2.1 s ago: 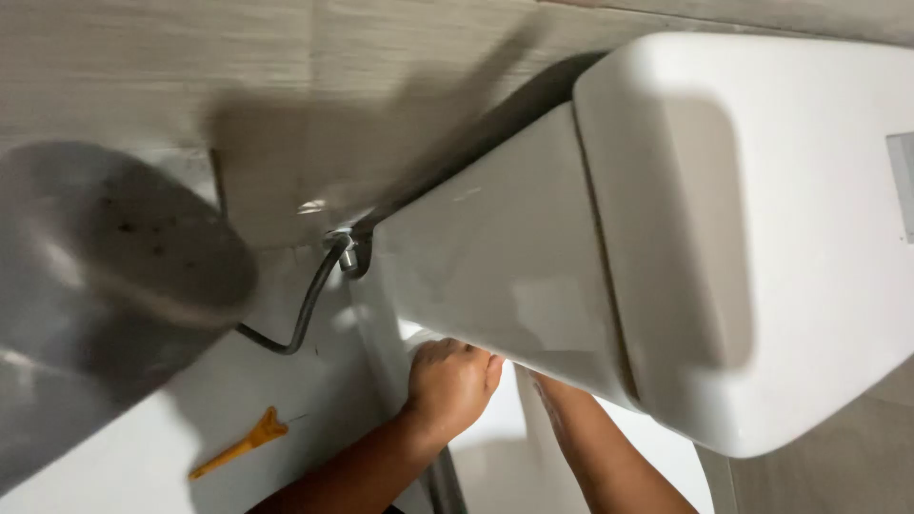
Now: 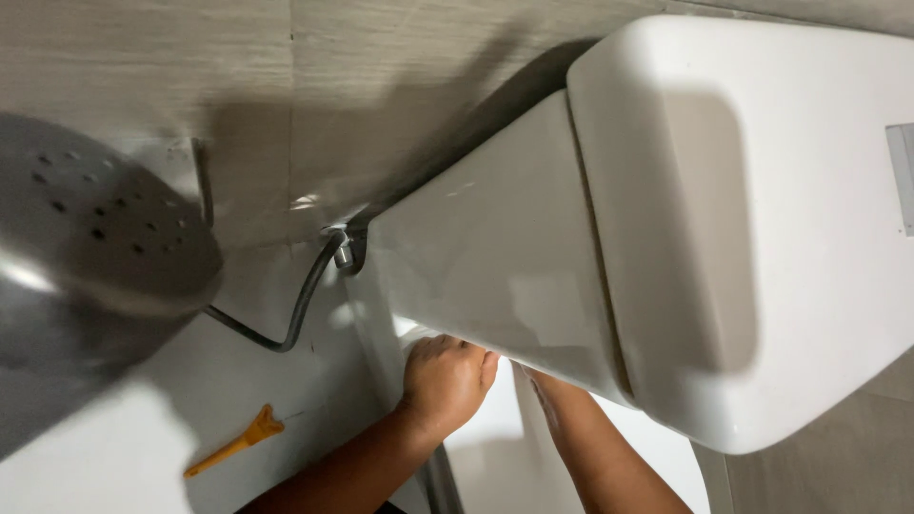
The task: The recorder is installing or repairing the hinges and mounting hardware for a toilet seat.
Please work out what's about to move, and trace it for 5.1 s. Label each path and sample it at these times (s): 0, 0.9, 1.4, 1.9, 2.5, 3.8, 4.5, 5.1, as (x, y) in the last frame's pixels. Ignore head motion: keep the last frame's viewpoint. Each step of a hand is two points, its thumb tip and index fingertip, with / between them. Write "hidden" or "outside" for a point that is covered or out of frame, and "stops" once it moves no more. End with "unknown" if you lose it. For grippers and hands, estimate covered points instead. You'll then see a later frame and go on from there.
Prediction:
small thin metal blade: hidden hidden hidden (517, 351) (483, 371) (410, 335) (415, 342) (399, 347)
left hand: (497, 352)/(483, 349) (496, 352)/(481, 346) (496, 349)/(484, 343) (511, 367)/(506, 329) (484, 383)/(484, 372) (395, 347)/(392, 364) (398, 353)/(396, 360) (385, 359)/(376, 369)

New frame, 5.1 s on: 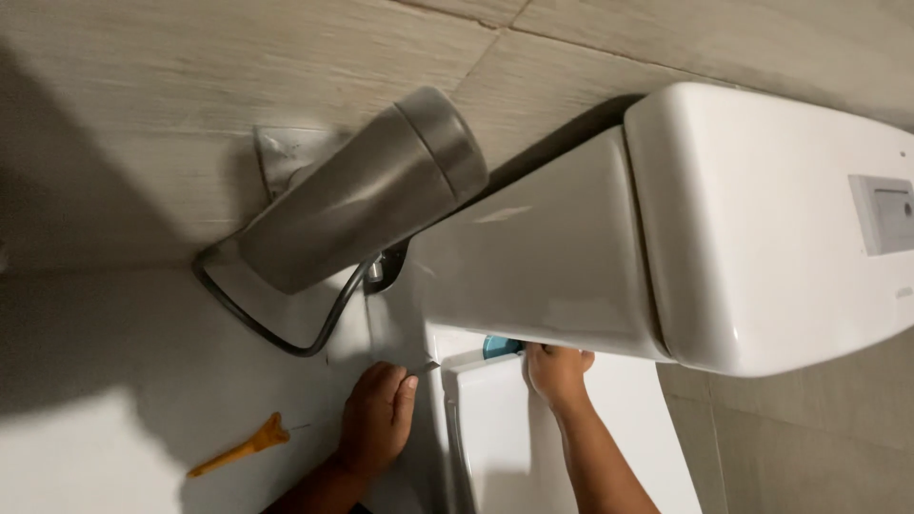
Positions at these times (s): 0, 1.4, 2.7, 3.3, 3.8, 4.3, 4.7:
small thin metal blade: (424, 368) (532, 450) (531, 449) (529, 449) (527, 449) stops
left hand: (412, 378)/(403, 389) (520, 461)/(509, 454) (520, 457)/(508, 449) (515, 456)/(505, 450) (515, 458)/(504, 450) (508, 456)/(501, 450) (508, 453)/(499, 451)
right hand: (535, 341)/(527, 347) (531, 339)/(527, 342) (530, 341)/(515, 345) (528, 345)/(525, 349) (522, 337)/(511, 349) (500, 343)/(510, 337) (502, 329)/(515, 324)

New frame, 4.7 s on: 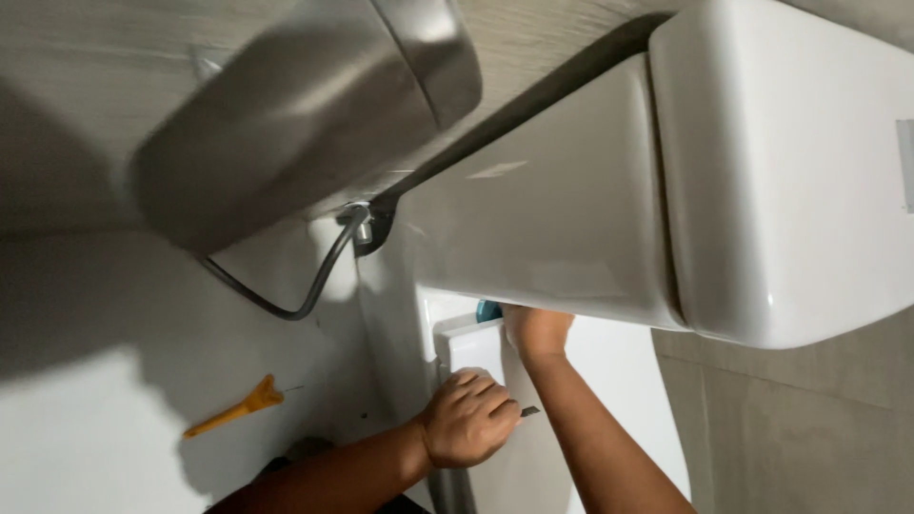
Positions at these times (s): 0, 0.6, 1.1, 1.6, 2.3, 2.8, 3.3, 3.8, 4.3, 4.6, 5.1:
small thin metal blade: (527, 411) (529, 411) (535, 411) (497, 336) hidden hidden hidden hidden hidden hidden hidden
left hand: (514, 418)/(505, 417) (517, 413)/(506, 417) (522, 416)/(515, 414) (486, 343)/(482, 343) (494, 344)/(470, 317) (496, 341)/(471, 323) (495, 342)/(471, 324) (494, 344)/(468, 328) (491, 344)/(467, 330) (490, 345)/(465, 331) (492, 342)/(469, 324)
right hand: (504, 290)/(519, 285) (501, 283)/(508, 293) (552, 302)/(547, 298) (518, 349)/(515, 325) (518, 298)/(512, 308) (512, 306)/(505, 314) (523, 342)/(518, 347) (525, 336)/(520, 340) (530, 332)/(525, 335) stops

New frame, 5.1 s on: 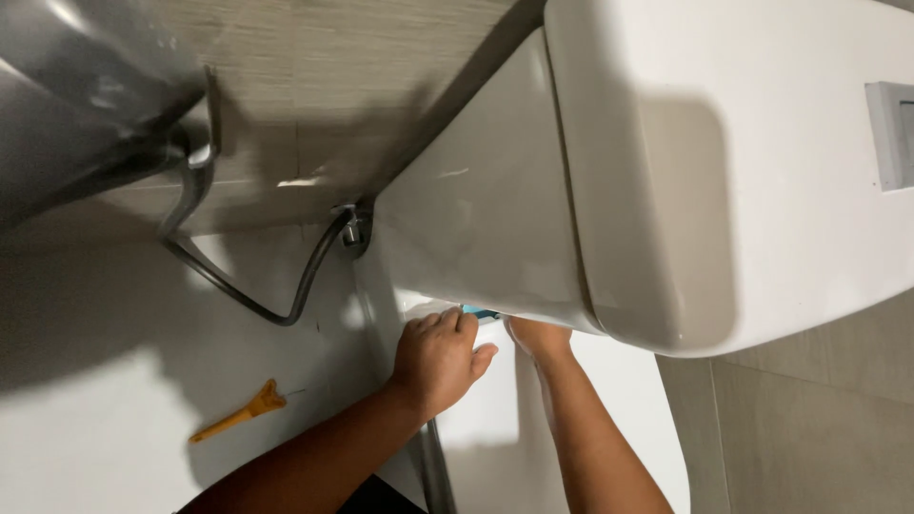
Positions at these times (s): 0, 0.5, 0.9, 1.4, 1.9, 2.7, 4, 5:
right hand: (535, 337)/(531, 339) (536, 338)/(532, 339) (529, 313)/(526, 313) (517, 280)/(515, 280) (522, 277)/(519, 276) (527, 281)/(526, 280) (530, 285)/(521, 289) (523, 289)/(520, 287)

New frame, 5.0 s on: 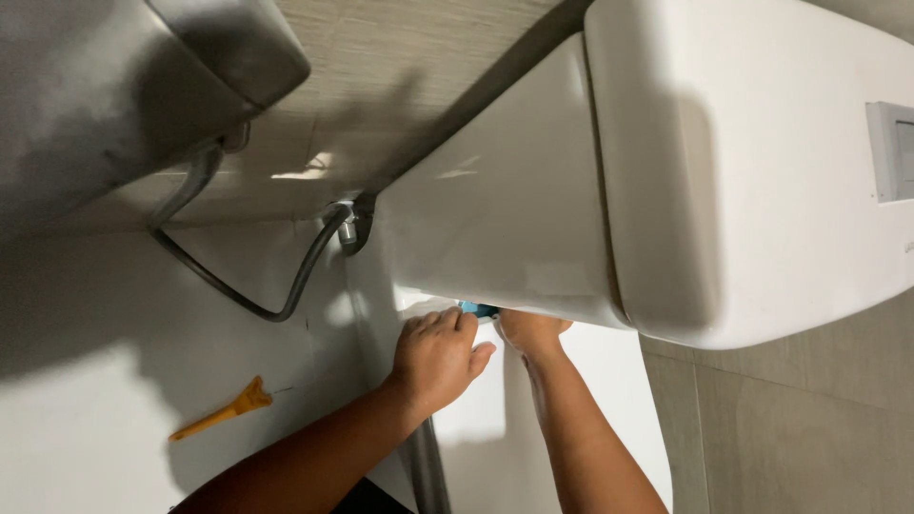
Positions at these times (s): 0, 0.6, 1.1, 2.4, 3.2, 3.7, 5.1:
small thin metal blade: hidden hidden (551, 321) hidden (421, 387) (514, 296) hidden
left hand: (488, 351)/(464, 337) (448, 317)/(444, 322) (463, 310)/(468, 303) (460, 293)/(461, 297) (423, 392)/(416, 385) (481, 377)/(485, 329) (472, 296)/(465, 303)
right hand: (510, 296)/(508, 295) (545, 320)/(546, 312) (566, 324)/(564, 318) (582, 344)/(583, 342) (425, 394)/(423, 391) (526, 289)/(524, 286) (510, 357)/(504, 349)

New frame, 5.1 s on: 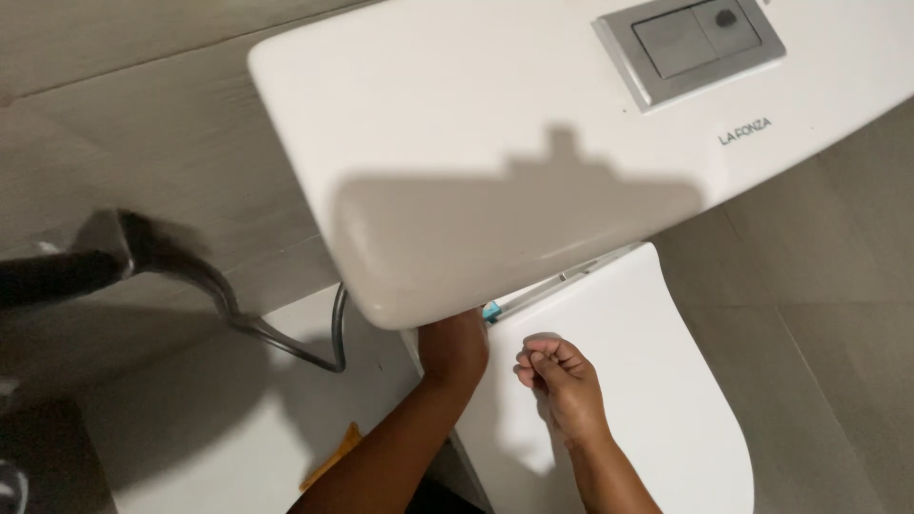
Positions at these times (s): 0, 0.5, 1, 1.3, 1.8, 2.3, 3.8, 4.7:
small thin metal blade: hidden hidden hidden hidden hidden hidden (350, 360) (375, 358)
left hand: (473, 304)/(471, 312) (469, 302)/(469, 312) (477, 287)/(457, 303) (475, 286)/(452, 308) (470, 302)/(467, 298) (467, 294)/(463, 290) (343, 366)/(346, 362) (369, 363)/(370, 361)
right hand: (536, 352)/(526, 345) (536, 348)/(526, 344) (552, 334)/(543, 329) (534, 293)/(533, 291) (501, 286)/(510, 270) (492, 285)/(510, 261) (486, 272)/(503, 277) (495, 285)/(503, 289)

